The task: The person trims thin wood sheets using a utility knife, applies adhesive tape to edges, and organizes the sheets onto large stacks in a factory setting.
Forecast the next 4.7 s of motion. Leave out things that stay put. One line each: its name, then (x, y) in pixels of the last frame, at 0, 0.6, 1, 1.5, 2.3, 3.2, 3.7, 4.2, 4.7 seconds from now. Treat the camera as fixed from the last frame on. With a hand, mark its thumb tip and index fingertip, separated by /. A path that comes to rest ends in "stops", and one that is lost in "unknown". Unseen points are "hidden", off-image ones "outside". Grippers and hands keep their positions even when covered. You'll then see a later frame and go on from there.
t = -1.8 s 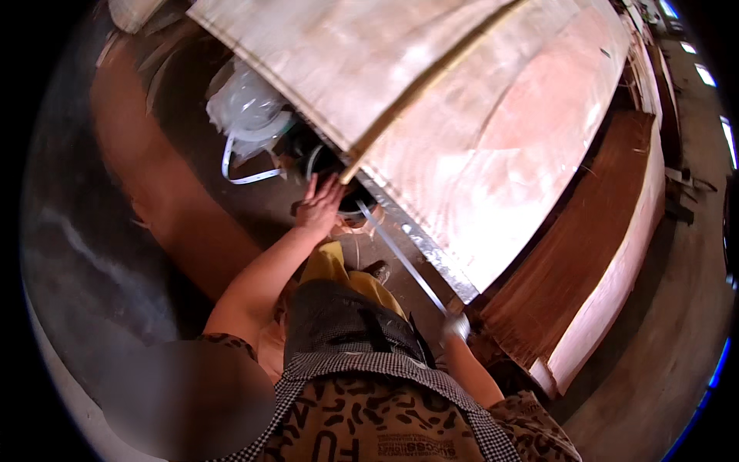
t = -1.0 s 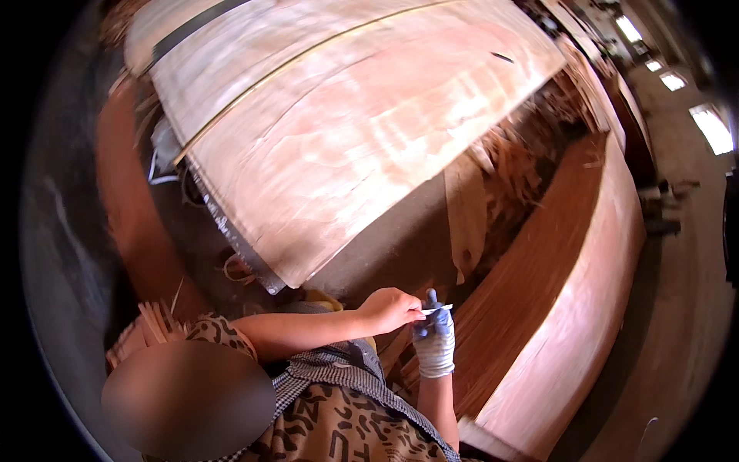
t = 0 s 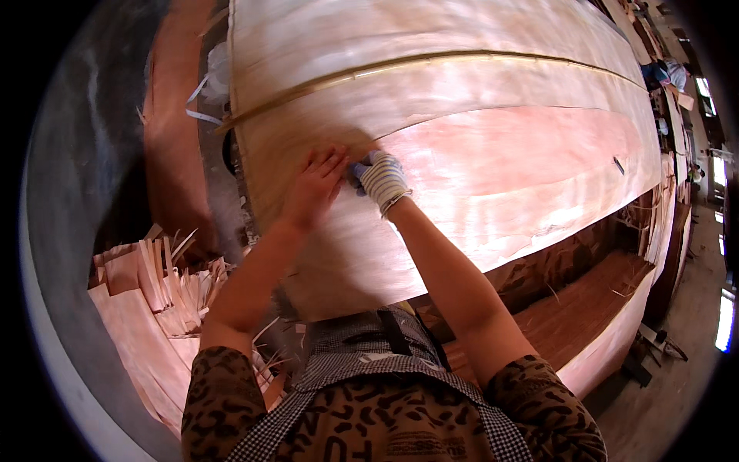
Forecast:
black utility knife: (619, 165) (619, 165) (619, 165) (619, 165) (619, 165) (619, 165) (619, 165) (619, 165) (622, 192)
white tape strip: (360, 165) (458, 166) (547, 203) (570, 145) (606, 138) hidden hidden (617, 163) hidden
left hand: (340, 186)/(347, 159) (417, 144)/(422, 123) (492, 198)/(493, 176) (554, 148)/(556, 132) (588, 119)/(585, 112) (613, 120)/(615, 113) (633, 147)/(635, 144) (624, 146)/(616, 138) (681, 369)/(680, 366)
right hand: (355, 167)/(360, 171) (463, 176)/(465, 178) (547, 204)/(543, 205) (572, 146)/(568, 150) (609, 144)/(606, 145) (609, 115)/(607, 115) (628, 145)/(626, 151) (620, 179)/(621, 172) (619, 197)/(619, 192)

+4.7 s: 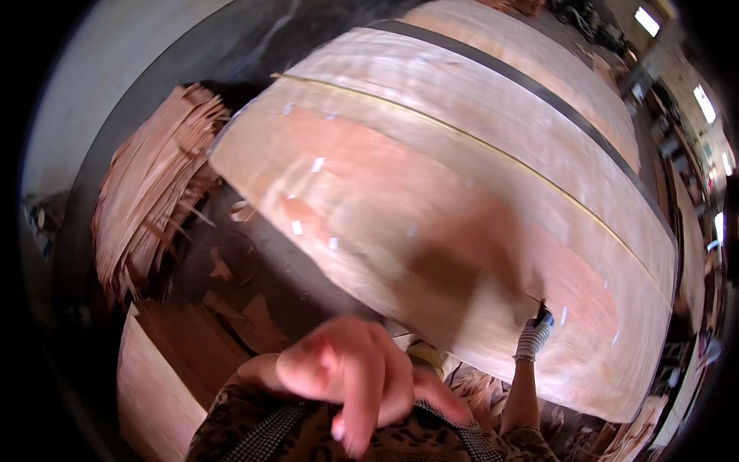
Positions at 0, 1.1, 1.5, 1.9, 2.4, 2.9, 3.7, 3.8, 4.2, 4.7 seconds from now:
long bamboo stick: (497, 150) (497, 150) (497, 150) (497, 150) (345, 76) (347, 51) (377, 52) (314, 78) (277, 72) (188, 149)
black utility knife: (540, 310) (274, 129) (284, 131) (280, 131) (285, 99) (285, 65) (272, 71) (270, 71) (263, 74) (175, 150)
large veneer sheet with pink taped patch: (473, 185) (473, 185) (473, 185) (473, 185) (473, 185) (367, 26) (352, 26) (356, 27) (363, 55) (273, 124)
left hand: (316, 359)/(350, 438) (70, 131)/(66, 141) (115, 59)/(106, 74) (164, 8)/(153, 17) outside (333, 30)/(335, 34) (338, 33)/(338, 36) (355, 6)/(356, 9) (358, 33)/(358, 35) (304, 102)/(302, 98)
right hand: (533, 313)/(536, 308) (270, 131)/(273, 125) (277, 131)/(284, 126) (273, 129)/(280, 130) (294, 93)/(300, 94) (283, 65)/(285, 67) (261, 73)/(263, 79) (259, 74)/(259, 80) (270, 69)/(268, 70) (181, 146)/(186, 146)

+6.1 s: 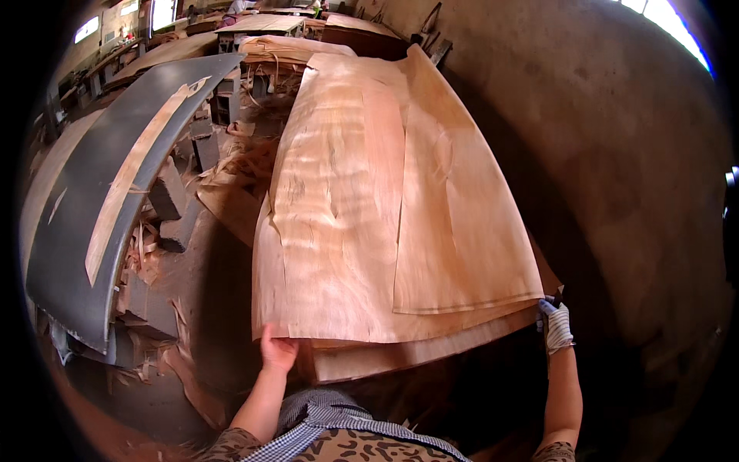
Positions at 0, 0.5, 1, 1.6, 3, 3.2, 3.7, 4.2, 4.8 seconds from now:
long bamboo stick: hidden hidden hidden hidden (524, 350) (516, 347) (505, 350) (515, 318) (538, 302)
black utility knife: (558, 296) (549, 304) (539, 314) (541, 294) (521, 314) (512, 314) (514, 398) (521, 337) (546, 318)
large veneer sheet with pink taped patch: (381, 196) (391, 198) (395, 202) (399, 191) (387, 264) (379, 268) (397, 230) (388, 205) (407, 202)
left hand: (268, 323)/(280, 318) (277, 343)/(283, 338) (277, 348)/(276, 342) (289, 329)/(282, 325) (290, 336)/(294, 337) (279, 344)/(284, 345) (339, 351)/(342, 354) (387, 349)/(386, 322) (373, 357)/(363, 334)
right hand: (542, 301)/(541, 299) (535, 307)/(535, 305) (528, 316)/(527, 316) (530, 297)/(531, 296) (516, 314)/(517, 312) (507, 314)/(508, 313) (515, 403)/(513, 403) (517, 333)/(518, 335) (547, 319)/(551, 321)

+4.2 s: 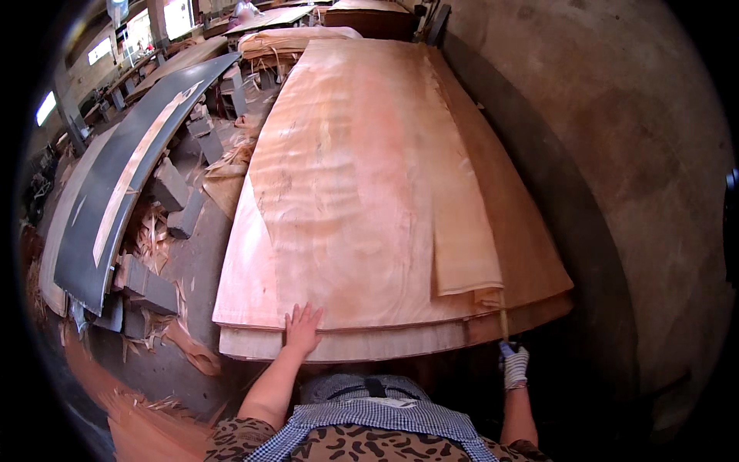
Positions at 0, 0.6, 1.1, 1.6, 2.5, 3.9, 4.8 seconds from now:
long bamboo stick: (503, 323) (544, 304) (468, 185) (320, 179) (91, 258) (43, 276) (43, 261)
black utility knife: (508, 350) (555, 327) (511, 354) (339, 312) (122, 266) (65, 307) (42, 295)
large veneer sheet with pink taped patch: (358, 179) (380, 174) (358, 178) (358, 178) (358, 178) (358, 178) hidden
long narrow veneer offcut: (133, 162) (133, 162) (133, 162) (133, 162) (125, 197) hidden hidden
left hand: (319, 339)/(319, 310) (295, 346)/(285, 320) (241, 390)/(228, 370) (218, 404)/(215, 395) (95, 394)/(100, 395) unknown
right hand: (503, 345)/(505, 346) (555, 329)/(561, 331) (505, 349)/(511, 353) (324, 284)/(329, 289) (110, 263)/(116, 252) (65, 310)/(66, 308) (40, 289)/(41, 290)

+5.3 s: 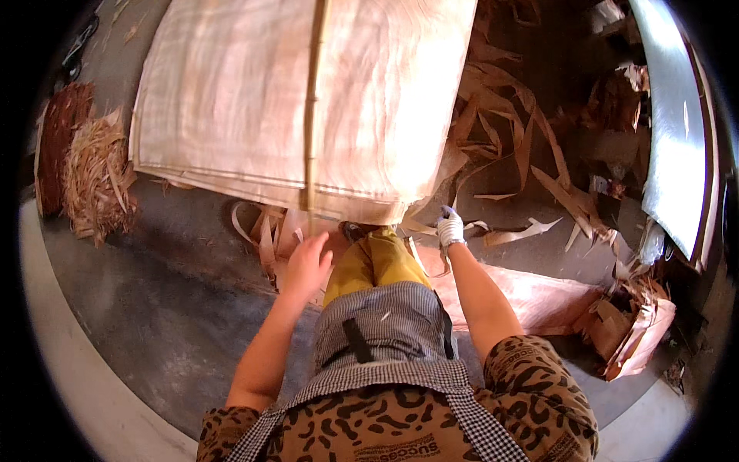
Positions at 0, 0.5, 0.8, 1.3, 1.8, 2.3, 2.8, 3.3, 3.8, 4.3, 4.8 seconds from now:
long bamboo stick: (313, 104) (313, 104) (313, 104) (313, 104) (313, 104) (313, 104) (313, 104) (313, 104) (313, 104) (307, 197) (322, 265)
black utility knife: (445, 215) (444, 193) (440, 194) (445, 161) (449, 188) (371, 220) (411, 215) (438, 206) (404, 216) (357, 229) (297, 246)
large pale veneer sheet with split: (306, 92) (306, 92) (334, 89) (344, 62) (326, 49) (295, 47) (300, 62) (323, 49) (339, 25) (292, 8) (173, 63)
left hand: (330, 258)/(325, 235) (363, 266)/(362, 250) (374, 240)/(375, 227) (421, 199)/(411, 190) (392, 163)/(395, 165) (365, 144)/(362, 155) (375, 147)/(376, 157) (390, 158)/(387, 164) (277, 132)/(282, 123) (202, 151)/(207, 145) (220, 163)/(240, 172)
right hand: (439, 217)/(438, 210) (434, 188)/(435, 186) (435, 178)/(439, 173) (435, 159)/(436, 159) (440, 189)/(440, 184) (365, 219)/(368, 216) (396, 215)/(407, 206) (426, 200)/(431, 195) (361, 227)/(359, 225) (306, 217)/(306, 206) (301, 174)/(311, 180)

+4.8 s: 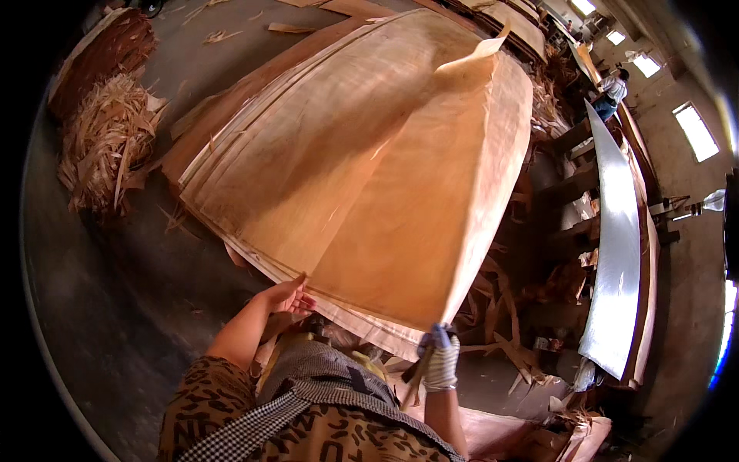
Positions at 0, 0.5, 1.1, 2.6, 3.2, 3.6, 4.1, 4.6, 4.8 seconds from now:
long bamboo stick: (416, 381) (465, 424) (524, 457) hidden (607, 387) (598, 383) (608, 368) (609, 378) (607, 380)
black utility knife: (416, 367) (465, 403) (522, 443) (624, 369) (623, 364) (616, 369) (608, 374) (603, 389) (601, 389)
large pale veneer sheet with split: (369, 196) (425, 189) (542, 275) (618, 302) (613, 308) (610, 309) (623, 301) stops
left hand: (301, 274)/(309, 288) (285, 283)/(291, 287) (398, 339)/(397, 344) (587, 354)/(585, 358) (585, 347)/(583, 350) (583, 348)/(580, 350) (577, 344)/(574, 344) stops
right hand: (435, 326)/(435, 330) (488, 371)/(487, 375) (540, 422)/(538, 422) (621, 365)/(620, 367) (620, 362)/(619, 363) (580, 405)/(580, 405) (605, 372)/(605, 373) (602, 386)/(602, 387) (599, 386)/(597, 388)

